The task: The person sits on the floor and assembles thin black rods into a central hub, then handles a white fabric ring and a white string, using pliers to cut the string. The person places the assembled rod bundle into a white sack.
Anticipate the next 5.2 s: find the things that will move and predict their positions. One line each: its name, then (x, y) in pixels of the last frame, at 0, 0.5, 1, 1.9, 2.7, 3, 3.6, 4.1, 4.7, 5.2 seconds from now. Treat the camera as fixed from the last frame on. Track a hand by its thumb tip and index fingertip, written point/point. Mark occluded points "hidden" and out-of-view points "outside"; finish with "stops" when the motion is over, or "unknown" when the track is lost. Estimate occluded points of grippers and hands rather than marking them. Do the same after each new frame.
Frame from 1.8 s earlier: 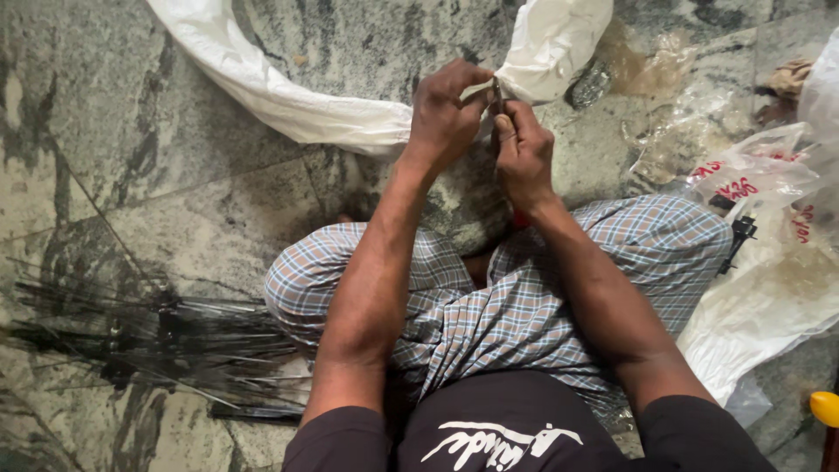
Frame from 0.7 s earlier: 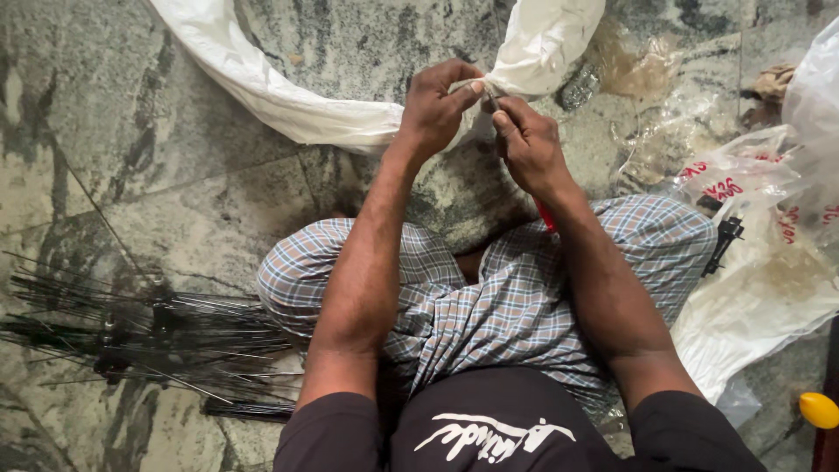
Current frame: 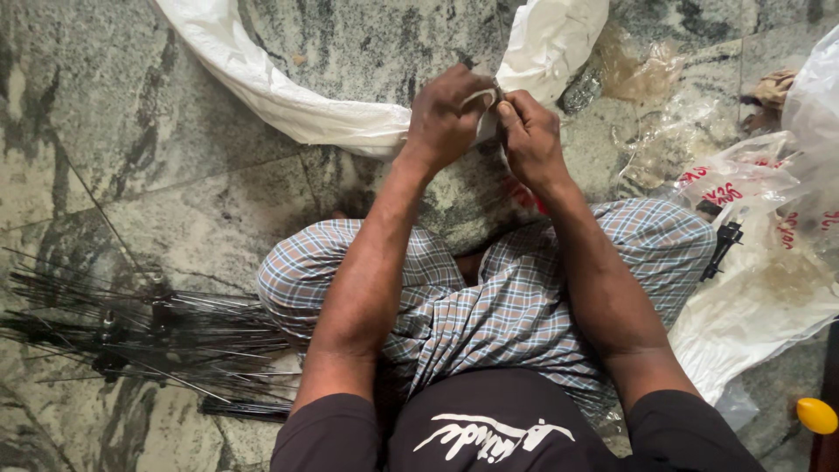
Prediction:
white fabric-wrapped ring: (357, 126) (370, 128) (338, 126) (366, 160) (358, 156) (366, 153) stops
red-handled screwdriver: (516, 160) (534, 151) (551, 189) (545, 220) stops
left hand: (485, 94)/(490, 87) (488, 69)/(467, 96) (461, 79)/(449, 84) (484, 125)/(477, 78) (473, 106)/(465, 124) (472, 94)/(460, 110) (478, 98)/(470, 113) stops
right hand: (503, 102)/(498, 112) (494, 95)/(502, 127) (483, 188)/(487, 183) (506, 117)/(502, 103) (497, 95)/(507, 94) (515, 99)/(522, 92) (496, 122)/(499, 121) (498, 122)/(503, 130) (501, 126)/(500, 134) (487, 122)/(485, 114)

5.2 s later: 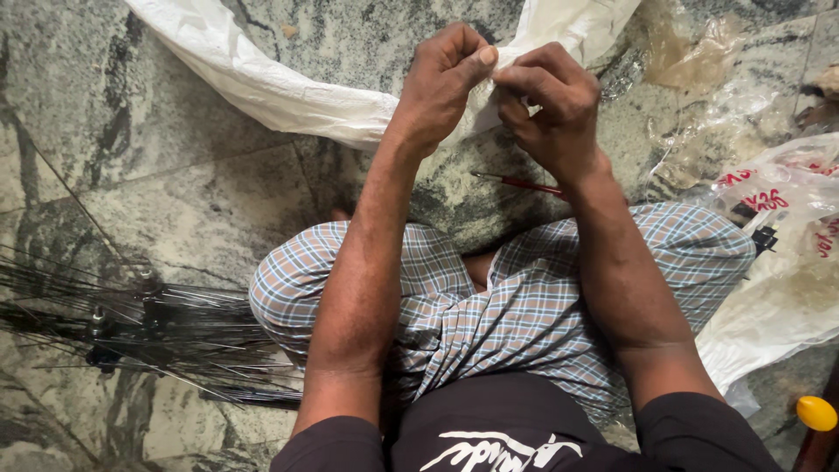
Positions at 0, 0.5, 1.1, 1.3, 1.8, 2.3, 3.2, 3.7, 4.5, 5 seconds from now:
white fabric-wrapped ring: (359, 115) (361, 115) (364, 114) (363, 114) (363, 113) (360, 112) (421, 161) stops
white string: (494, 76) (515, 93) (516, 85) (534, 84) (510, 89) (467, 161) (445, 367) (526, 391) (534, 350) (544, 326)
left hand: (493, 51)/(484, 68) (495, 50)/(481, 70) (503, 49)/(488, 67) (503, 47)/(488, 66) (499, 49)/(487, 67) (500, 35)/(485, 49) outside (425, 421)/(443, 432) (367, 407)/(379, 407) (520, 461)/(502, 434)
right hand: (500, 83)/(498, 74) (530, 89)/(525, 92) (538, 85)/(532, 90) (557, 83)/(556, 83) (522, 92)/(519, 93) (461, 276)/(458, 272) (512, 225)/(512, 201) (467, 405)/(467, 398) (484, 371)/(492, 366) (550, 263)/(536, 253)

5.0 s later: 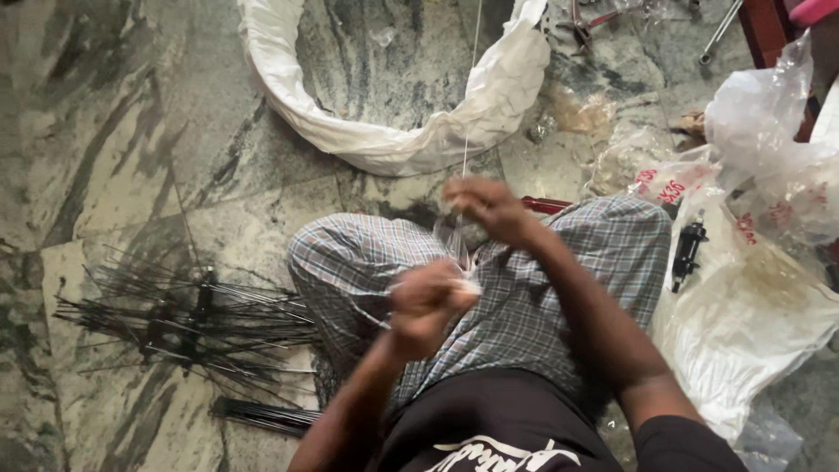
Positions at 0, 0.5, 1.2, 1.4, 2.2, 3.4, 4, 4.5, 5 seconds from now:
white string: (461, 210) (458, 227) (457, 212) (463, 232) (439, 207) (483, 197) (426, 240) (430, 213) (493, 216)
left hand: (446, 299)/(437, 297) (459, 233)/(463, 243) (458, 213)/(457, 224) (478, 256)/(464, 270) (447, 261)/(443, 266) (462, 196)/(467, 197) (419, 195)/(422, 193) (442, 296)/(432, 312) (459, 192)/(466, 187)
right hand: (470, 191)/(462, 193) (563, 168)/(549, 177) (507, 252)/(510, 267) (486, 163)/(484, 166) (445, 213)/(439, 211) (589, 204)/(573, 205) (442, 311)/(436, 318) (443, 220)/(444, 220) (590, 302)/(581, 303)

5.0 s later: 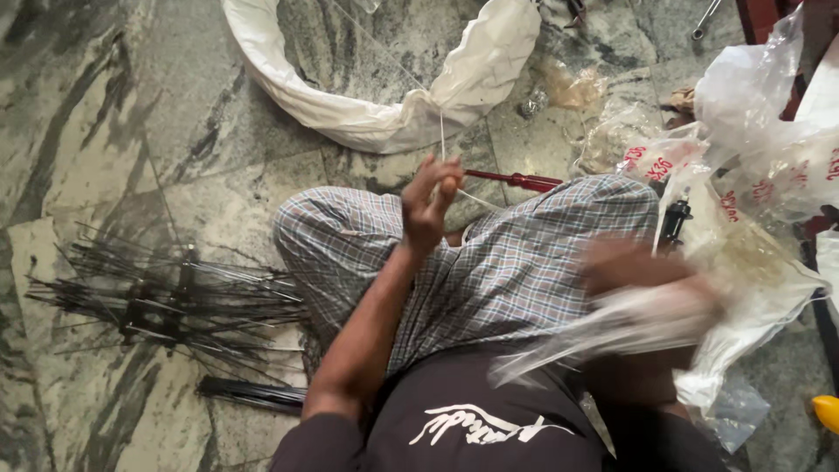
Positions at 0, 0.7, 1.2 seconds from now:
white string: (488, 206) (476, 255) (445, 209)
left hand: (454, 180)/(460, 176) (448, 203)/(464, 202) (383, 284)/(377, 278)
right hand: (584, 294)/(575, 295) (507, 305)/(502, 305) (455, 219)/(451, 221)

